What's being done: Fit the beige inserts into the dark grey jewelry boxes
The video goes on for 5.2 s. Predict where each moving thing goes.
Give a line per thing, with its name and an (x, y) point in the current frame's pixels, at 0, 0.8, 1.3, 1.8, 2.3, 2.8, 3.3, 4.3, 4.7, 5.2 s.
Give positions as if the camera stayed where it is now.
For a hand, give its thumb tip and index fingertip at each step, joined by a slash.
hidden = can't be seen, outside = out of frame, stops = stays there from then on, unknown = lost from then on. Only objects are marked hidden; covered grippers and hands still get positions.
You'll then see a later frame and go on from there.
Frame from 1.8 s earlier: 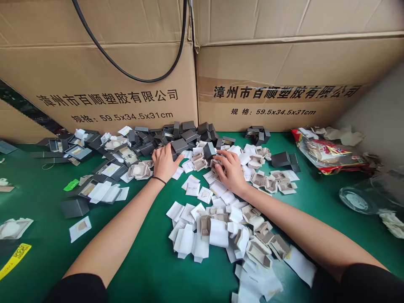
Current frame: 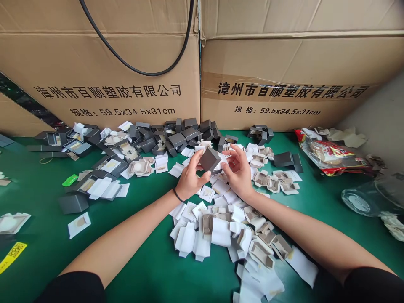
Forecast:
dark grey jewelry box: (210, 160) (193, 165) (191, 160) (190, 159) (198, 175) (203, 185) (195, 170) (198, 166) (206, 172) (213, 178)
white and beige folded insert: hidden hidden hidden (210, 181) (223, 165) (220, 168) (213, 166) (213, 168) (215, 183) (212, 180)
left hand: (210, 172)/(204, 150) (188, 148)/(196, 158) (184, 146)/(195, 153) (182, 147)/(194, 152) (195, 153)/(213, 160) (206, 164)/(222, 167) (191, 153)/(205, 155) (191, 151)/(206, 159) (198, 156)/(214, 159) (208, 164)/(217, 161)
right hand: (225, 162)/(230, 146) (217, 168)/(216, 164) (205, 201)/(197, 189) (210, 179)/(204, 175) (232, 163)/(229, 153) (231, 159)/(230, 147) (218, 163)/(215, 159) (220, 165)/(217, 162) (222, 180)/(214, 179) (217, 176)/(213, 176)

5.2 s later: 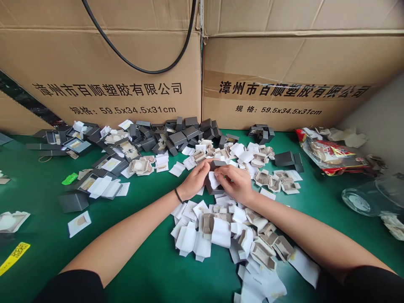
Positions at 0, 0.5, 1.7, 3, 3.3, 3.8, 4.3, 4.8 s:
dark grey jewelry box: (214, 178) (214, 177) (199, 164) (201, 163) (202, 163) (205, 168) (205, 170) (199, 167)
white and beige folded insert: (213, 179) (212, 176) (199, 164) (203, 165) (204, 166) (203, 167) (201, 169) (200, 170)
left hand: (209, 163)/(218, 160) (216, 179)/(220, 162) (202, 165)/(199, 152) (203, 159)/(204, 157) (205, 161)/(207, 157) (206, 165)/(207, 157) (208, 166)/(209, 158) (204, 161)/(204, 157)
right hand: (219, 175)/(214, 175) (218, 174)/(214, 174) (224, 171)/(217, 173) (207, 189)/(201, 179) (209, 185)/(202, 178) (208, 186)/(202, 180) (209, 187)/(202, 180) (217, 171)/(211, 159)

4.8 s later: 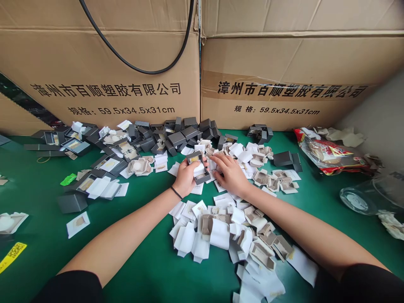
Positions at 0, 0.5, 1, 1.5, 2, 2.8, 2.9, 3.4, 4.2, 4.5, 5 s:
dark grey jewelry box: (198, 167) (199, 167) (199, 168) (199, 168) (200, 168) (202, 172) (202, 172) (200, 168) (210, 173) (214, 174) (213, 175)
white and beige folded insert: (199, 170) (199, 170) (199, 169) (200, 170) (200, 170) (203, 172) (202, 172) (201, 170) (207, 173) stops
white and beige folded insert: hidden hidden hidden (215, 174) (220, 165) (215, 165) (215, 164) (218, 166) (217, 162) (215, 164) (213, 168)
right hand: (216, 171)/(210, 159) (217, 169)/(211, 158) (211, 176)/(209, 171) (211, 180)/(207, 170) (219, 165)/(217, 163) (216, 168)/(216, 158) (216, 168)/(216, 156) (219, 165)/(217, 156) (221, 164)/(219, 156) (220, 166)/(218, 163) (218, 168)/(212, 167)

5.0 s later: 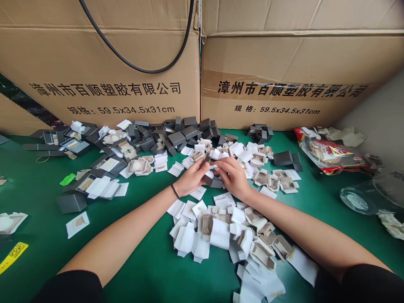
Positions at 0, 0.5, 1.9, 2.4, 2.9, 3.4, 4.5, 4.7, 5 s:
dark grey jewelry box: (213, 175) (212, 176) (210, 182) (196, 167) (197, 168) (195, 170) (197, 170) (197, 172) (198, 173)
white and beige folded insert: (209, 174) (209, 175) (209, 183) (196, 167) (197, 169) (196, 170) (198, 172) stops
white and beige folded insert: (213, 167) (212, 169) hidden (200, 160) (200, 161) (198, 161) (200, 162) (202, 164) (203, 165)
left hand: (210, 163)/(214, 161) (208, 162)/(213, 160) (217, 173)/(219, 169) (199, 157)/(208, 158) (198, 157)/(208, 156) (196, 156)/(206, 154) (199, 158)/(209, 157) (200, 158)/(210, 157) (202, 160)/(210, 159)
right hand: (219, 168)/(212, 167) (219, 170)/(210, 168) (218, 170)/(220, 168) (218, 168)/(215, 155) (219, 165)/(216, 155) (217, 167)/(215, 158) (212, 172)/(213, 158) stops

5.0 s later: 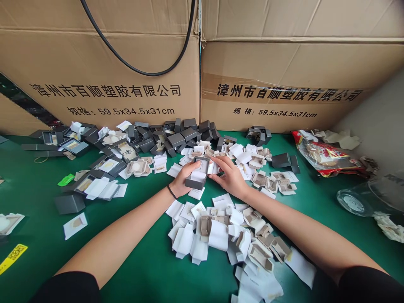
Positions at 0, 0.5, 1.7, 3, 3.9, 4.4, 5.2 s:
left hand: (202, 161)/(209, 161) (199, 160)/(209, 158) (200, 158)/(207, 156) (204, 166)/(206, 157) (207, 173)/(208, 161) (208, 167)/(208, 156) (208, 167)/(210, 156)

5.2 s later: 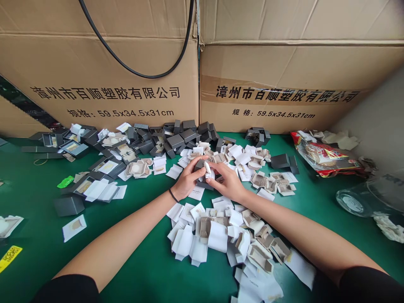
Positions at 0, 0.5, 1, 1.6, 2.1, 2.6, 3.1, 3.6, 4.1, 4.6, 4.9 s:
white and beige folded insert: (209, 171) (209, 171) (207, 174) (206, 171) (206, 174) (205, 175) (201, 175) stops
left hand: (207, 168)/(209, 158) (207, 168)/(208, 158) (206, 168)/(206, 157) (205, 167)/(203, 155) (206, 168)/(204, 154) (205, 168)/(204, 154) (204, 167)/(204, 153) (203, 166)/(203, 154) (201, 163)/(200, 154) (201, 163)/(201, 155) (203, 166)/(203, 156)
right hand: (207, 180)/(205, 165) (208, 180)/(206, 165) (205, 185)/(203, 165) (208, 179)/(205, 171) (207, 181)/(204, 172) (207, 180)/(205, 174) (207, 181)/(202, 178) (206, 182)/(201, 179) (207, 181)/(204, 176) (206, 185)/(200, 181) (206, 181)/(204, 178)

